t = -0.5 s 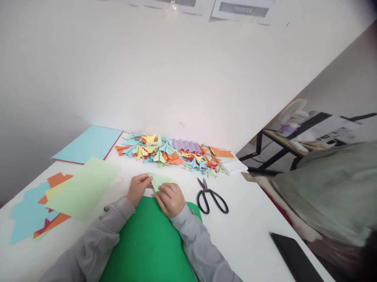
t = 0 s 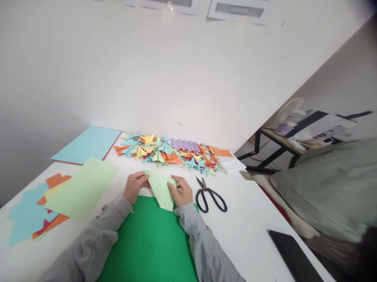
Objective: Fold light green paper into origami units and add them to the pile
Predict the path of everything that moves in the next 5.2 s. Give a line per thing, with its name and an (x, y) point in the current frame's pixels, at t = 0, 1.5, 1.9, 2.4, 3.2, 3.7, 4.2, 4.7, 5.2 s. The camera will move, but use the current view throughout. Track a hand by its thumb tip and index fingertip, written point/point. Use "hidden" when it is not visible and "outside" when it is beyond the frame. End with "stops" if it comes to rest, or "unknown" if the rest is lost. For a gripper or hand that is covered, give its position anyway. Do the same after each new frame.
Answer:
light green folded paper: (163, 188) (166, 179) (167, 177) (166, 178) (165, 182) (164, 183) (164, 182) (164, 182) (167, 181)
left hand: (150, 175)/(151, 179) (158, 189)/(160, 182) (158, 186)/(160, 184) (158, 184)/(156, 183) (160, 191)/(157, 182) (162, 190)/(158, 189) (161, 190)/(157, 190) (161, 192)/(158, 189) (160, 181)/(161, 185)
right hand: (170, 184)/(171, 177) (170, 187)/(171, 183) (167, 187)/(167, 184) (166, 186)/(170, 184) (162, 189)/(165, 185) (165, 185)/(165, 186) (162, 189)/(163, 186) stops

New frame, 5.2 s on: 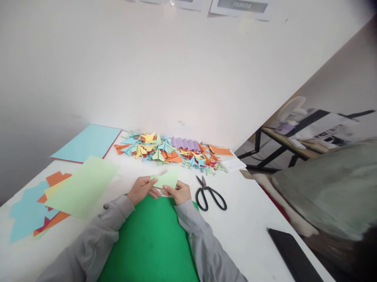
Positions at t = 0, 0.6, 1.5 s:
right hand: (163, 187)/(166, 185) (165, 186)/(168, 186) (170, 182)/(172, 180)

